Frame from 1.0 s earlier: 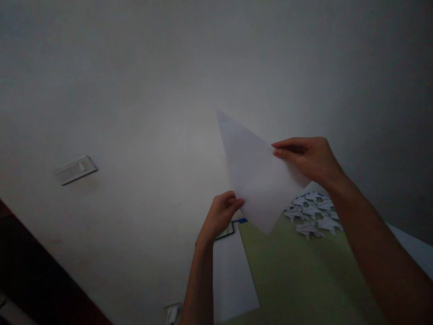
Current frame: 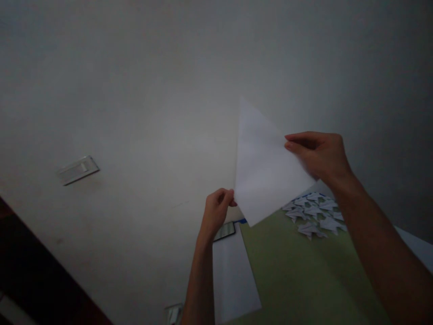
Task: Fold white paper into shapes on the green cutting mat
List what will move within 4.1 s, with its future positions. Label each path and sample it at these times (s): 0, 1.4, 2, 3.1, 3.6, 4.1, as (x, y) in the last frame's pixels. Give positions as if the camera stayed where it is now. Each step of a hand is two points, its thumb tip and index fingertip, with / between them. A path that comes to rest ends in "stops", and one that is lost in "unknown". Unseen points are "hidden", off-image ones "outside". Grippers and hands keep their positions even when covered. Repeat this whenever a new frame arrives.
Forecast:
white paper sheet with a diagonal edge: (268, 168) (270, 169) (265, 171) (259, 182) (251, 188) (252, 191)
left hand: (234, 191)/(234, 202) (241, 192)/(239, 199) (229, 185)/(229, 203) (230, 182)/(229, 189) (218, 178)/(221, 193) (218, 178)/(220, 187)
right hand: (287, 144)/(288, 138) (287, 146)/(287, 139) (281, 148)/(282, 141) (269, 152)/(271, 147) (262, 156)/(260, 151) (261, 158)/(259, 153)

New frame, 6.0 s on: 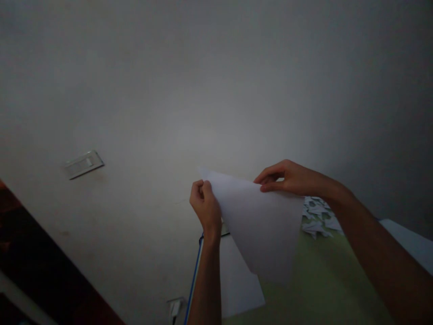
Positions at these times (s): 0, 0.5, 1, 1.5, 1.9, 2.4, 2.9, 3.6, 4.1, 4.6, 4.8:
white paper sheet with a diagonal edge: (259, 223) (268, 233) (265, 252) (257, 258) (245, 259) (237, 266) (242, 252) (280, 250) (282, 235) (278, 221) (280, 215)
left hand: (207, 182)/(211, 187) (222, 175)/(224, 182) (251, 186)/(250, 189) (253, 193)/(254, 196) (254, 201)/(254, 208) (247, 210)/(249, 215) (243, 198)/(242, 204) (245, 185)/(244, 190) (252, 194)/(249, 200) (253, 201)/(251, 205) (253, 202)/(251, 206)
right hand: (261, 189)/(254, 187) (246, 178)/(240, 173) (249, 173)/(245, 171) (257, 187)/(234, 156) (261, 195)/(242, 184) (267, 192)/(256, 191) (257, 185)/(249, 178) (244, 171)/(246, 177) (253, 157)/(256, 162) (274, 142)/(278, 144) (284, 136)/(290, 134)

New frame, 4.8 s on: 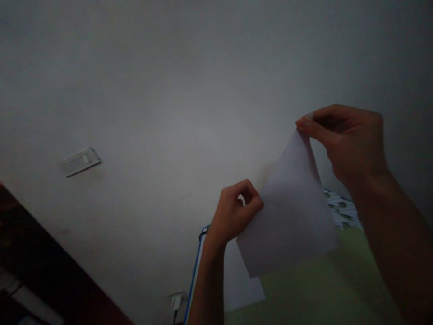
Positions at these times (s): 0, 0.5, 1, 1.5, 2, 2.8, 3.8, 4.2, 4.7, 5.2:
white paper sheet with a diagonal edge: (291, 215) (301, 190) (314, 171) (306, 193) (299, 222) (249, 239) (231, 262) (226, 256) (250, 237) (259, 233)
left hand: (258, 200)/(257, 205) (248, 200)/(248, 203) (232, 194)/(233, 197) (243, 180)/(243, 184) (264, 194)/(262, 191) (253, 190)/(256, 193) (252, 205)/(257, 211) (237, 207)/(239, 214) (230, 185)/(228, 189) (229, 180)/(227, 184)
right hand: (296, 125)/(303, 122) (331, 106)/(344, 104) (376, 100)/(392, 93) (289, 132)/(294, 132) (266, 144)/(270, 149) (270, 179)/(257, 176) (271, 194)/(267, 196) (288, 176)/(288, 178) (267, 177)/(253, 157) (267, 199)/(246, 168)

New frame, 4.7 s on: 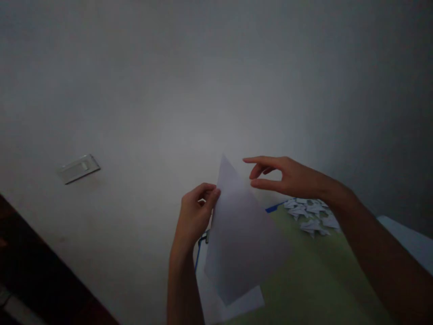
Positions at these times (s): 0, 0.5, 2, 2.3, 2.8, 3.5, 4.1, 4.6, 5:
white paper sheet with a diagonal edge: (240, 239) (247, 235) (271, 296) (270, 285) (269, 291) (282, 319) (284, 320) (286, 322) (287, 311)
left hand: (221, 190)/(220, 194) (220, 186)/(219, 189) (258, 253)/(269, 241) (247, 248)/(247, 239) (253, 259)/(247, 238) (257, 249)/(260, 250) (262, 254)/(265, 254) (263, 257)/(267, 258) (264, 257)/(267, 259)
right hand: (254, 182)/(242, 163) (254, 203)/(236, 174) (289, 240)/(273, 238) (270, 231)/(268, 223) (269, 245)/(264, 229) (259, 242)/(257, 241) (265, 249)/(261, 249) (268, 251)/(267, 251) (274, 241)/(272, 241)

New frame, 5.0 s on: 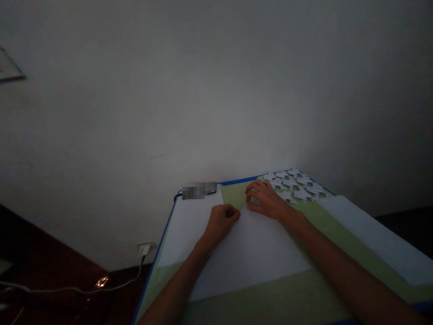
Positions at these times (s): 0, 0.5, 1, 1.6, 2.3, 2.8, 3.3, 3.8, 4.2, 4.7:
white paper sheet with a diagonal edge: (248, 253) (247, 247) (245, 247) (244, 238) (259, 210) (252, 209) (241, 232) (244, 237) (238, 234) (231, 205)
left hand: (237, 214)/(239, 216) (233, 210)/(235, 213) (234, 211)/(236, 212) (229, 214)/(230, 216) (219, 211)/(219, 212) (197, 197)/(197, 201) (227, 208)/(228, 209) (229, 209)/(229, 213) (221, 208)/(222, 211) (213, 197)/(213, 199)
right hand: (249, 203)/(247, 203) (248, 194)/(245, 192) (239, 210)/(237, 209) (243, 201)/(243, 203) (267, 182)/(264, 183) (264, 182)/(261, 183) (240, 201)/(236, 198) (239, 206)/(237, 207) (248, 201)/(246, 201) (252, 188)/(255, 178)

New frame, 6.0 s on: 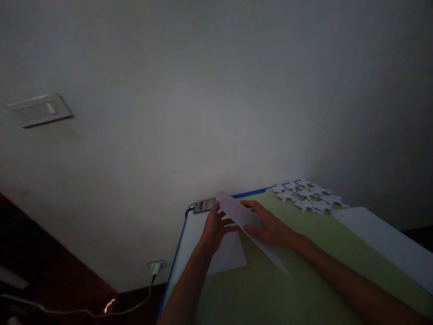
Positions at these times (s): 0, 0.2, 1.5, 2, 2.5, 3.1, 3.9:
white paper sheet with a diagonal edge: (249, 226) (249, 215) (242, 219) (245, 220) (243, 218) (247, 213) (245, 217)
left hand: (222, 203)/(230, 203) (227, 201)/(234, 201) (223, 207)/(220, 198) (225, 209)/(228, 202) (219, 204)/(216, 202) (226, 205)/(224, 203) (228, 210)/(226, 206)
right hand: (246, 228)/(241, 204) (247, 219)/(244, 199) (253, 203)/(253, 196) (254, 208)/(250, 204) (255, 205)/(254, 207) (260, 201)/(258, 198) (259, 204)/(254, 198)

